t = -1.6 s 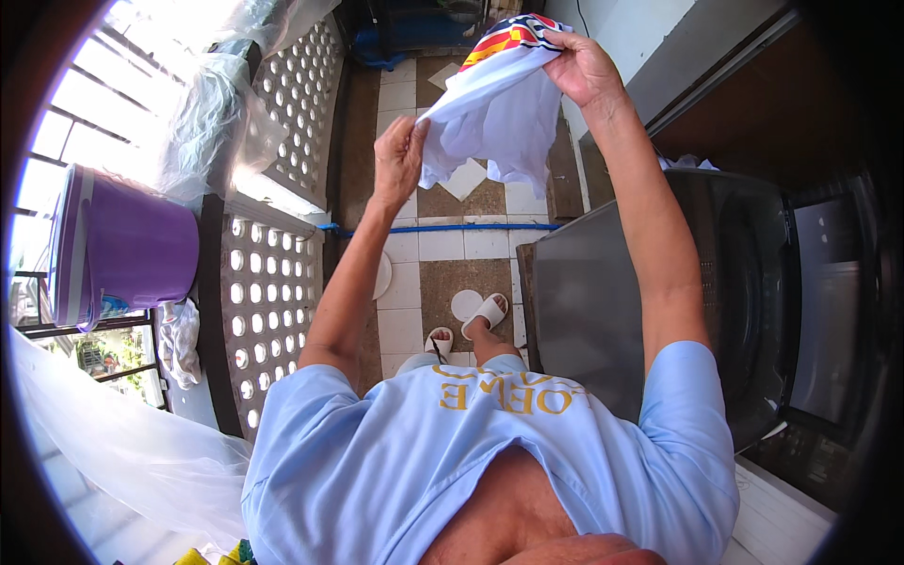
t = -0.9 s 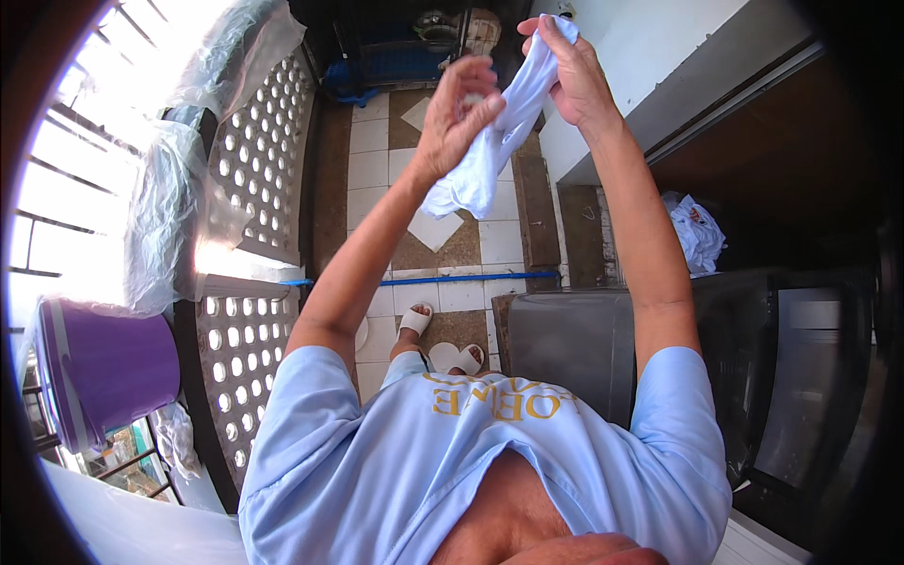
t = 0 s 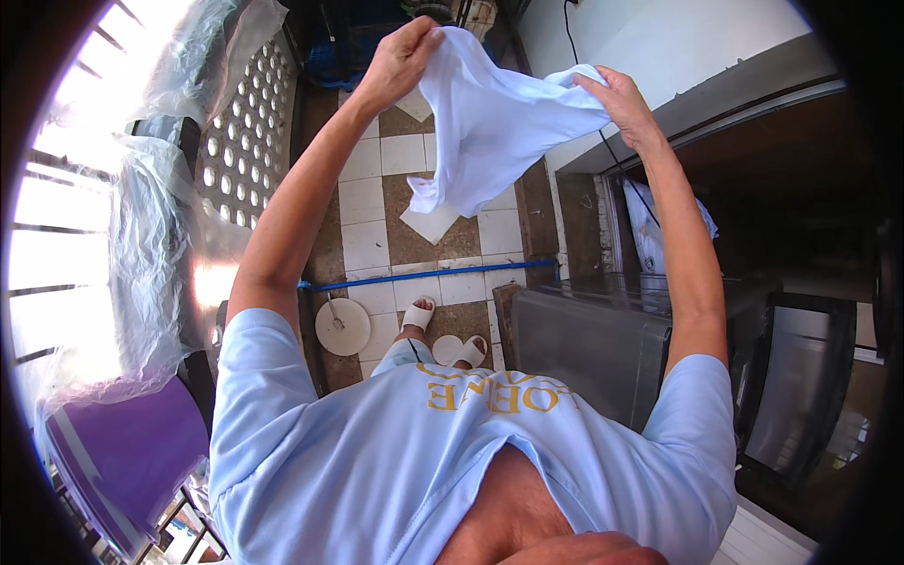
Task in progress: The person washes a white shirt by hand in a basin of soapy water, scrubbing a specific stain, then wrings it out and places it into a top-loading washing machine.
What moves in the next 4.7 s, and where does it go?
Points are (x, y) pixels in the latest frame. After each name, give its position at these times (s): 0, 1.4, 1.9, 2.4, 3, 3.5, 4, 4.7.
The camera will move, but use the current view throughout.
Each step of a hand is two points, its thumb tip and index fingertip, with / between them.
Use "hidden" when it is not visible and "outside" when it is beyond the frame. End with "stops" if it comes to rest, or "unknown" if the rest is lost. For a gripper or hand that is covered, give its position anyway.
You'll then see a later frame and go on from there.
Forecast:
white tank top with colorful logo: (487, 120) hidden (754, 418) (744, 426) (758, 429) (741, 447) (745, 422) (748, 427)

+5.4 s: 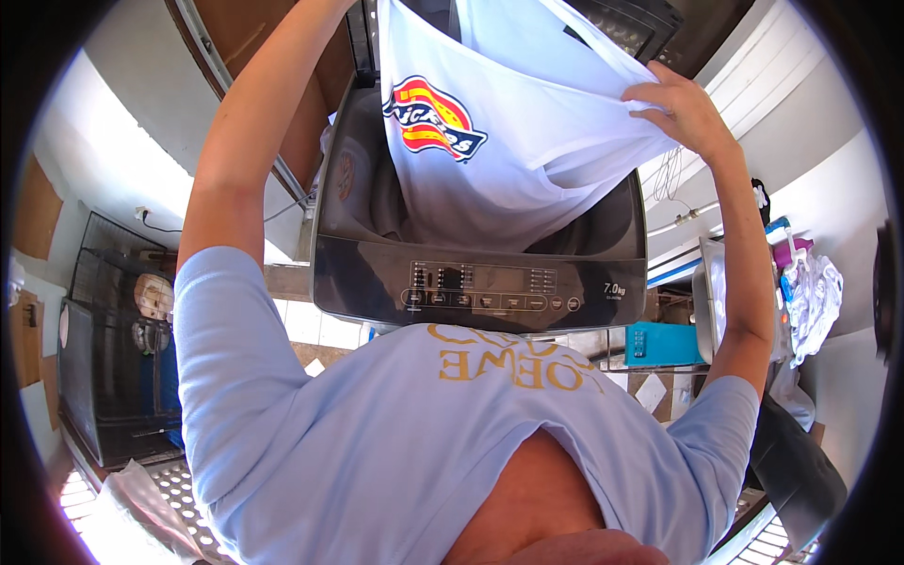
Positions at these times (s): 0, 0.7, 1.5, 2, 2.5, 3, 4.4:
white tank top with colorful logo: (494, 141) (505, 127) (532, 151) (520, 176) (520, 178) (519, 179) hidden
left hand: outside outside (503, 104)/(503, 108) (496, 138)/(498, 141) (505, 154)/(503, 147) (492, 148)/(494, 149) (625, 290)/(621, 262)
right hand: (646, 113)/(632, 91) (688, 33)/(663, 24) (646, 43)/(622, 35) (616, 112)/(598, 103) (612, 113)/(593, 105) (612, 113)/(592, 104) (615, 458)/(612, 453)

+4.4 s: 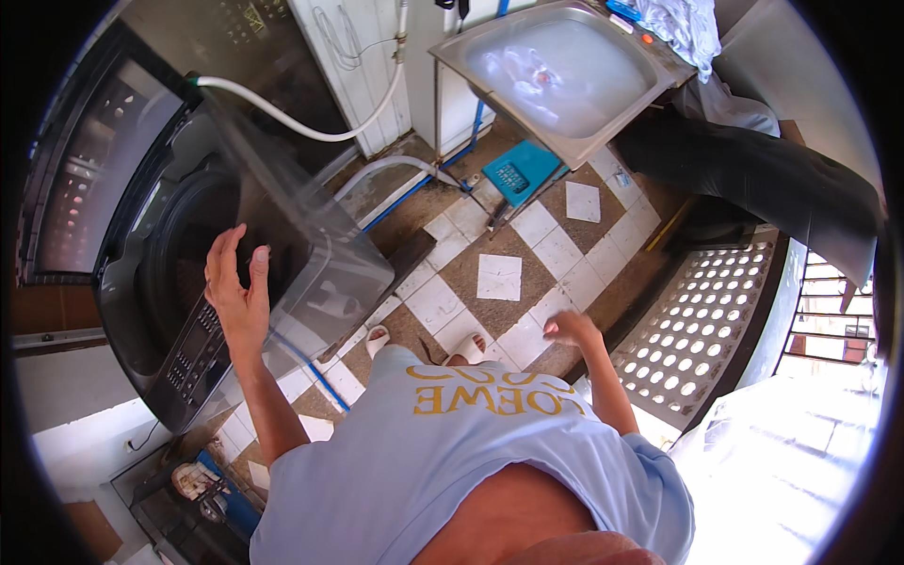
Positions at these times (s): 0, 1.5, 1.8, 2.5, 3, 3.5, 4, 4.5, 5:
wet white shirt: (525, 78) (534, 62) (541, 59) (551, 58) (590, 36) stops
left hand: (261, 253)/(243, 233) (523, 91)/(514, 92) (507, 82)/(496, 81) (524, 74)/(517, 73) (556, 43)/(555, 44) (560, 40)/(559, 41) stops
right hand: (539, 328)/(535, 322) (534, 67)/(522, 57) (528, 59)/(514, 48) (540, 48)/(533, 47) (584, 36)/(574, 29) (587, 40)/(577, 33) (587, 35)/(581, 30) (587, 42)/(581, 35) (585, 43)/(580, 36)

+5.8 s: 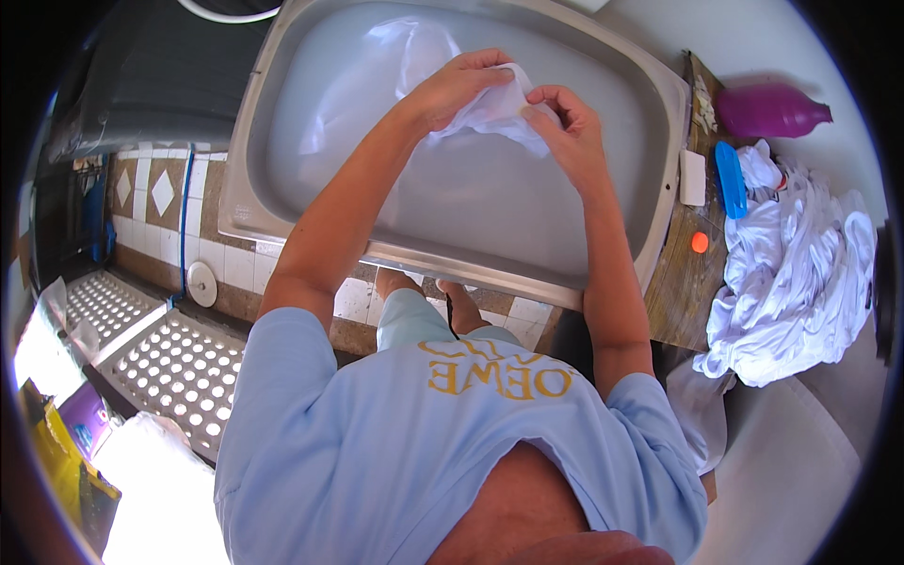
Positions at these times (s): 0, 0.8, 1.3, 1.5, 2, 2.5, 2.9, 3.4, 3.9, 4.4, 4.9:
wet white shirt: (487, 110) (491, 95) (486, 97) (485, 97) (499, 104) (443, 105) (456, 110) (449, 99) (491, 113) (504, 101) (449, 93)
left hand: (511, 74)/(520, 74) (498, 57)/(507, 57) (497, 56)/(507, 57) (495, 56)/(506, 55) (499, 62)/(498, 75) (538, 82)/(531, 78) (543, 69)/(539, 61) (547, 107)/(543, 96) (521, 76)/(492, 79) (512, 54)/(519, 57) (567, 79)/(558, 83)
right hand: (528, 113)/(530, 101) (704, 98)/(707, 96) (725, 109)/(727, 104) (617, 70)/(607, 66) (582, 76)/(568, 82) (506, 71)/(497, 72) (522, 67)/(506, 64) (540, 89)/(526, 82) (550, 87)/(554, 102) (572, 85)/(548, 73) (542, 78)/(529, 72)

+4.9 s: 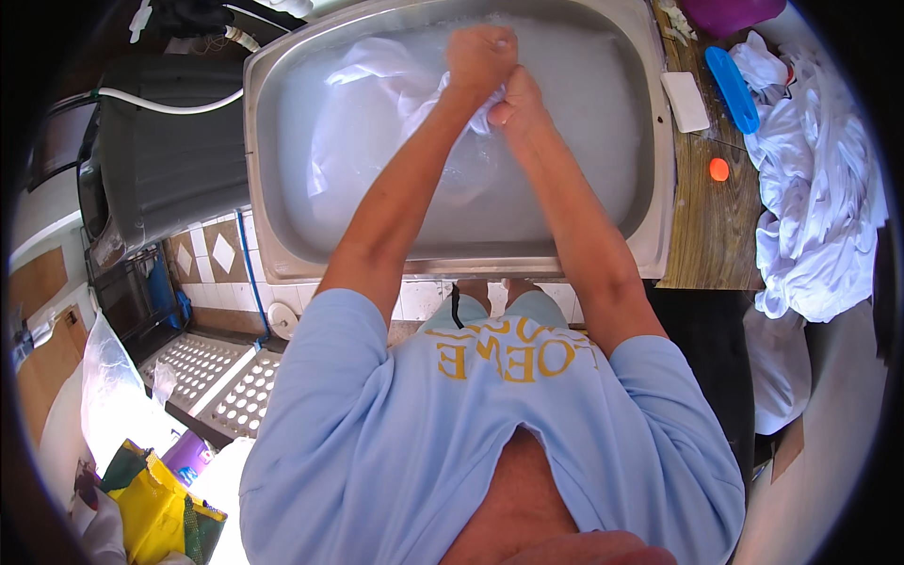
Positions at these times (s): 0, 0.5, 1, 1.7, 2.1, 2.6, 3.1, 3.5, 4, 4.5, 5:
wet white shirt: (424, 102) (412, 100) (477, 99) (478, 98) (478, 98) (479, 92) (441, 104) (442, 102) (435, 107) (465, 108) (464, 94)
left hand: (525, 47)/(519, 54) (534, 70)/(520, 76) (469, 45)/(459, 68) (475, 60)/(466, 65) (477, 61)/(478, 61) (512, 53)/(504, 60) (526, 45)/(525, 46) (506, 43)/(503, 50) (533, 59)/(523, 71) (459, 42)/(448, 69) (430, 32)/(442, 50)
right hand: (504, 55)/(492, 53) (521, 60)/(503, 60) (547, 53)/(552, 59) (529, 57)/(546, 56) (523, 62)/(538, 63) (529, 45)/(514, 45) (528, 51)/(511, 59) (529, 45)/(507, 58) (517, 46)/(490, 55) (528, 28)/(514, 51) (536, 16)/(523, 46)

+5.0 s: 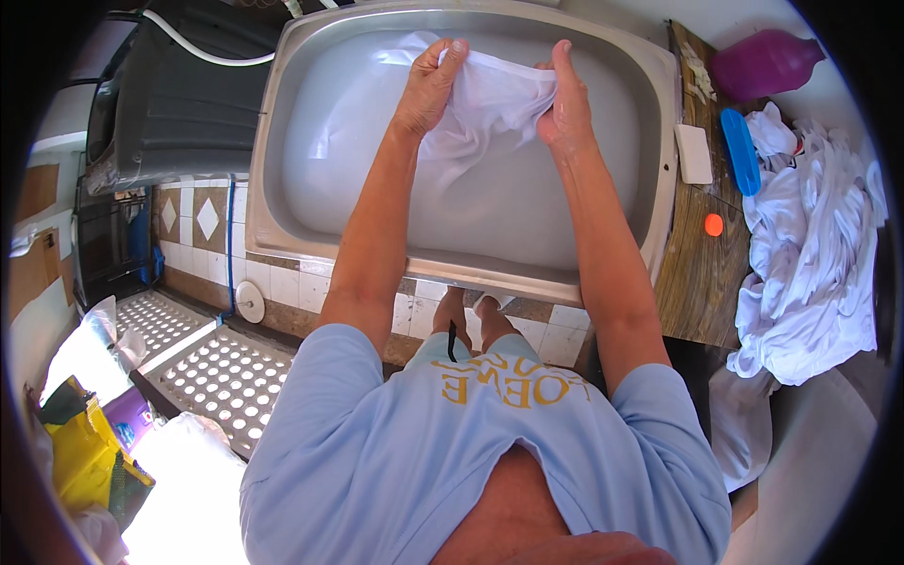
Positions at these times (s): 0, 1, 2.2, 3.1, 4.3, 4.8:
wet white shirt: (480, 106) (492, 96) (463, 103) (477, 99) (461, 118) (471, 127)
left hand: (462, 39)/(469, 59) (504, 49)/(512, 67) (439, 58)/(442, 65) (458, 56)/(461, 63) (543, 66)/(525, 84) (601, 132)/(577, 144)
right hand: (565, 45)/(546, 71) (542, 58)/(519, 62) (523, 72)/(534, 82) (533, 73)/(541, 79) (540, 73)/(518, 83) (543, 89)/(519, 87)

